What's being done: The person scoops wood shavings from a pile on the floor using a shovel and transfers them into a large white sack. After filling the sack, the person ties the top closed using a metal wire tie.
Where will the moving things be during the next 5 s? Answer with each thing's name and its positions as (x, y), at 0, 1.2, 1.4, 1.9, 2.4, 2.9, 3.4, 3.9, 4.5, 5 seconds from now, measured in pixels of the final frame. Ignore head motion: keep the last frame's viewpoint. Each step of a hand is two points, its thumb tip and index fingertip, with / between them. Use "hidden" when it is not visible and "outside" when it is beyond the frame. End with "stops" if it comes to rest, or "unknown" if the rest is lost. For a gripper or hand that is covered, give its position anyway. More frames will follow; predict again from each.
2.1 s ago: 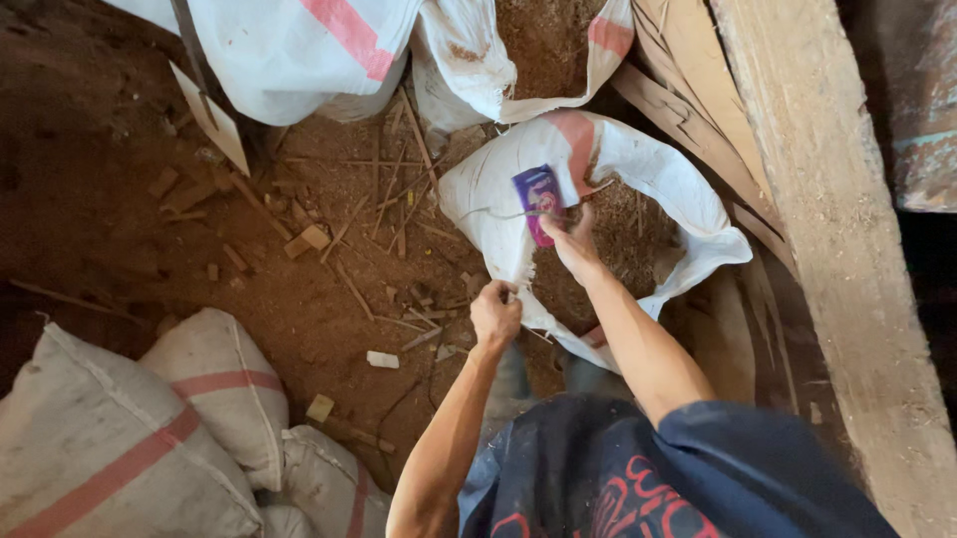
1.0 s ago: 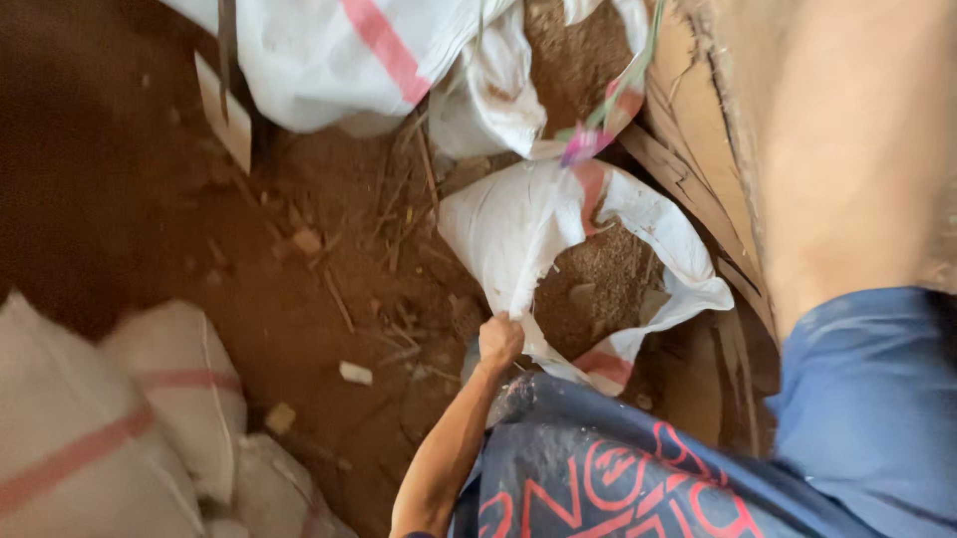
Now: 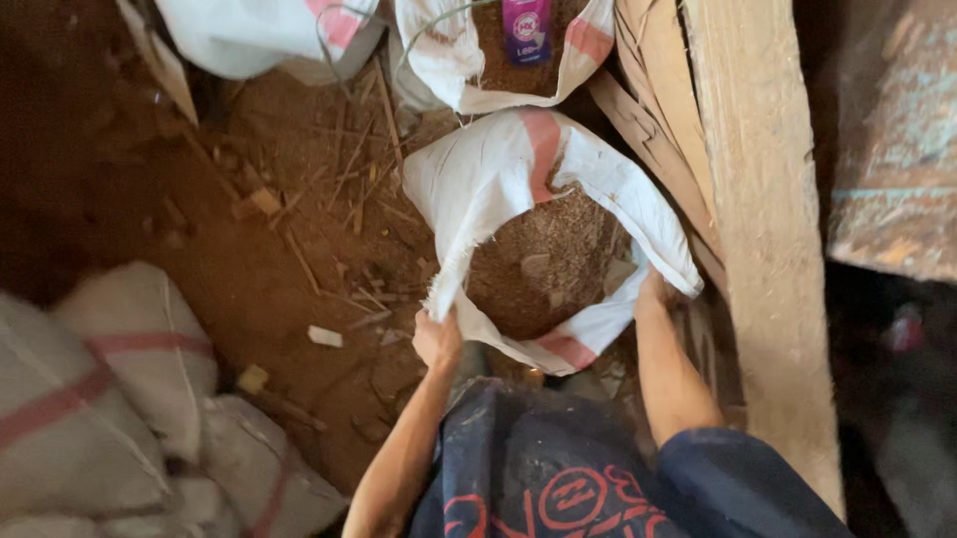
white woven sack with red stripe: (541, 236) (513, 266) (511, 297) (435, 393) (379, 327) (406, 329) (417, 327) (416, 321) (439, 289) (491, 331)
left hand: (449, 303)/(429, 306) (468, 277)/(464, 276) (437, 326)/(433, 325) (333, 488)/(323, 494) (279, 383)/(284, 384) (325, 409)/(310, 407) (355, 418)/(356, 410) (312, 416)/(322, 407) (342, 339)/(356, 334) (463, 400)/(478, 403)
right hand: (635, 264)/(642, 273) (650, 282)/(643, 290) (651, 339)/(643, 350) (663, 426)/(660, 441) (486, 272)/(485, 275) (562, 264)/(566, 271) (545, 286)/(545, 283) (563, 244)/(558, 234) (587, 256)/(587, 253) (654, 311)/(655, 316)

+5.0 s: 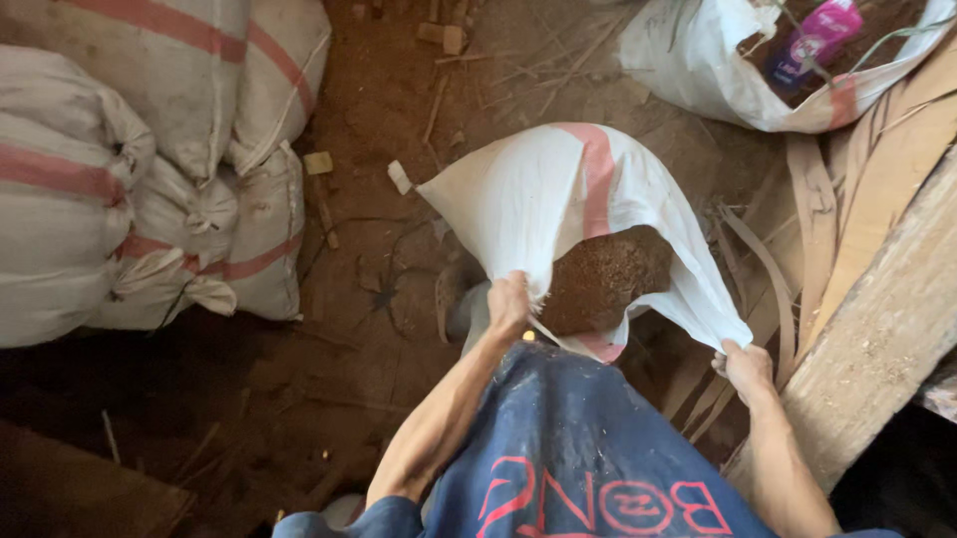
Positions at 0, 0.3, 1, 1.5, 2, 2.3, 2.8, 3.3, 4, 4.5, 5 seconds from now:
white woven sack with red stripe: (576, 239) (521, 239) (533, 222) (535, 230) (535, 224) (520, 223) (508, 239) (524, 200) (556, 131) (542, 156) (535, 193)
left hand: (513, 268)/(517, 285) (398, 246)/(412, 243) (379, 225)/(387, 222) (403, 230)/(395, 223) (433, 245)/(369, 206) (416, 213)/(409, 212) (397, 215)/(414, 211) (370, 126)/(388, 127) (432, 85)/(440, 102) (429, 125)/(443, 141) (436, 143)/(448, 157)
right hand: (718, 330)/(710, 338) (660, 321)/(654, 329) (669, 286)/(662, 294) (589, 320)/(612, 335) (622, 330)/(663, 361) (688, 247)/(695, 245) (657, 272)/(639, 258) (771, 299)/(739, 303) (675, 210)/(666, 207) (643, 262)/(635, 262) (636, 286)/(630, 286)

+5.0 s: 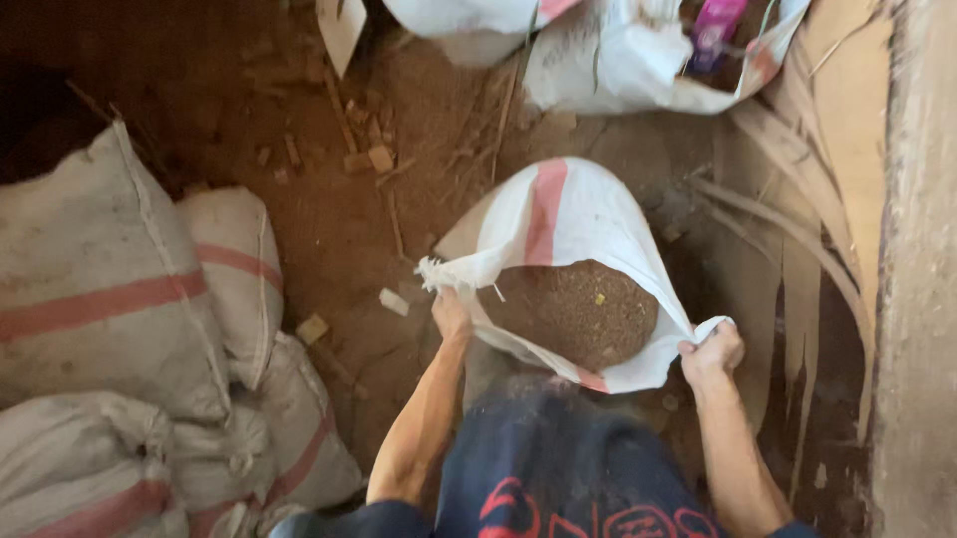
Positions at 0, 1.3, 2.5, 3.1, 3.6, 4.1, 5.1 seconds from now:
white woven sack with red stripe: (561, 276) (560, 231) (571, 247) (577, 221) stops
left hand: (449, 280)/(462, 284) (449, 236)/(443, 248) (539, 255)/(519, 248) (487, 221)/(455, 196) (459, 427)/(447, 425) (335, 464)/(334, 462) (248, 159)/(251, 169)
right hand: (703, 315)/(696, 317) (709, 255)/(701, 261) (626, 290)/(627, 283) (728, 228)/(730, 203) (642, 299)/(629, 286) (425, 333)/(425, 322) outside

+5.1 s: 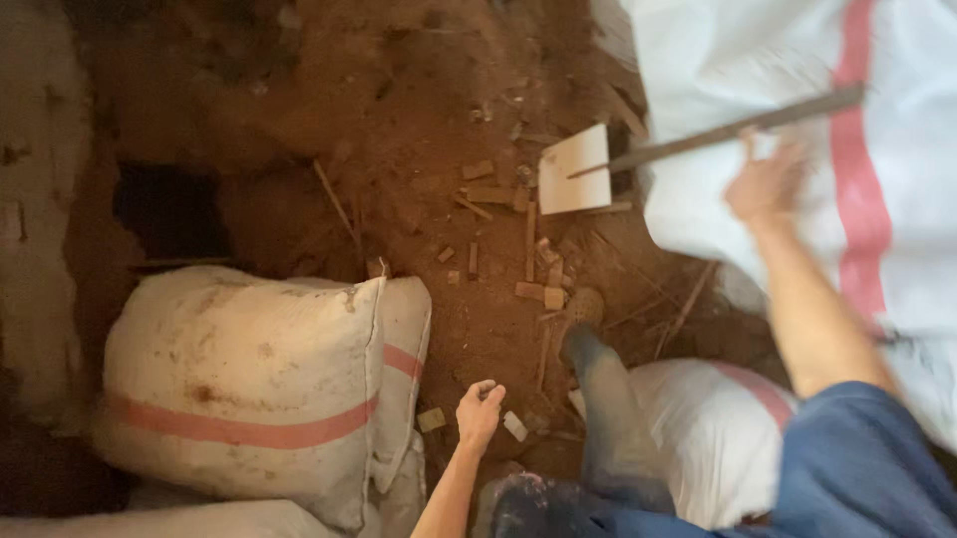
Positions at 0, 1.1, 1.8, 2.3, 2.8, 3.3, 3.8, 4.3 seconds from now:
shovel with white blade and wooden handle: (606, 166) (394, 197) (413, 170) (395, 190) (396, 199) (380, 176) (367, 159) (354, 161)
left hand: (499, 387)/(491, 383) (474, 250)/(468, 261) (479, 224)/(470, 232) (459, 231)/(448, 246) (437, 227)/(427, 240) (418, 208)/(409, 220) (399, 184)/(394, 196) (397, 189)/(388, 201)
right hand: (723, 186)/(748, 134) (483, 294)/(490, 277) (498, 266)/(507, 255) (489, 278)/(501, 278) (487, 296)/(503, 295) (454, 266)/(464, 266) (434, 245)/(445, 233) (449, 257)/(451, 245)

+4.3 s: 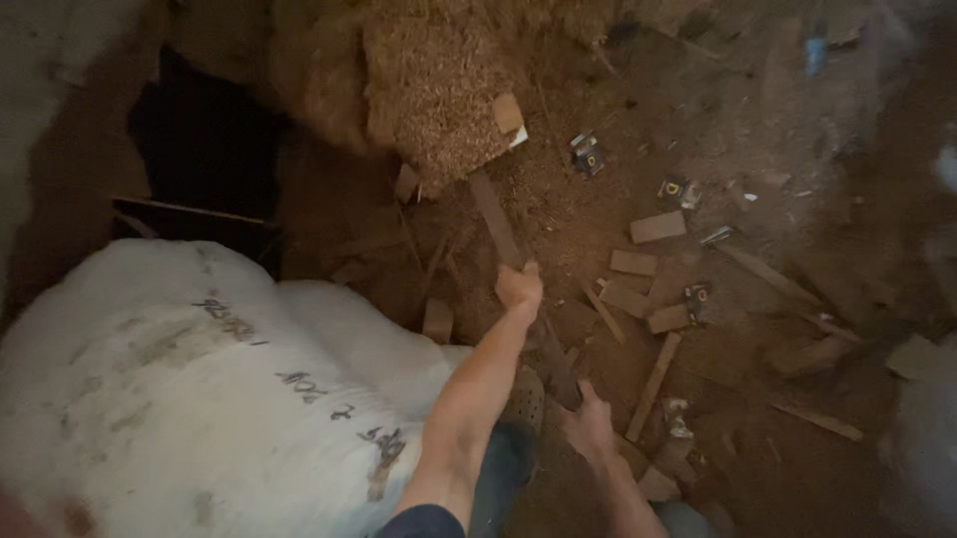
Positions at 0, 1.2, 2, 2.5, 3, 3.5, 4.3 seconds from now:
shovel with white blade and wooden handle: (478, 179) outside outside outside hidden outside (576, 331)
left hand: (529, 263)/(506, 267) outside outside outside outside outside (630, 500)/(622, 490)
right hand: (564, 408)/(573, 385) outside unknown

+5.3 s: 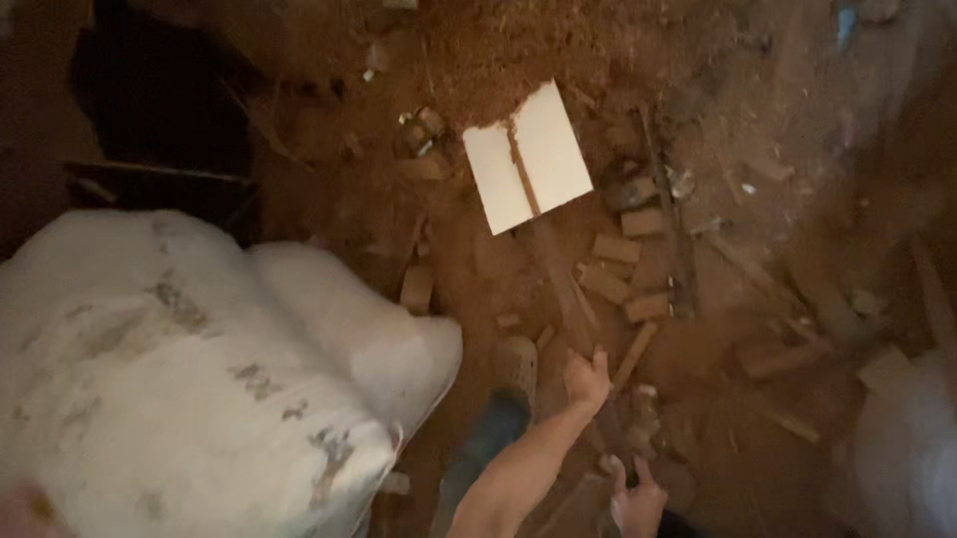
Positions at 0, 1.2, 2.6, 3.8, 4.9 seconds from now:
shovel with white blade and wooden handle: (534, 202) (508, 143) (473, 227) outside outside
left hand: (602, 344)/(587, 346) (548, 226)/(534, 232) (569, 355)/(549, 357) outside outside
right hand: (615, 450)/(636, 448) (564, 348)/(589, 347) (580, 403)/(617, 363) outside outside

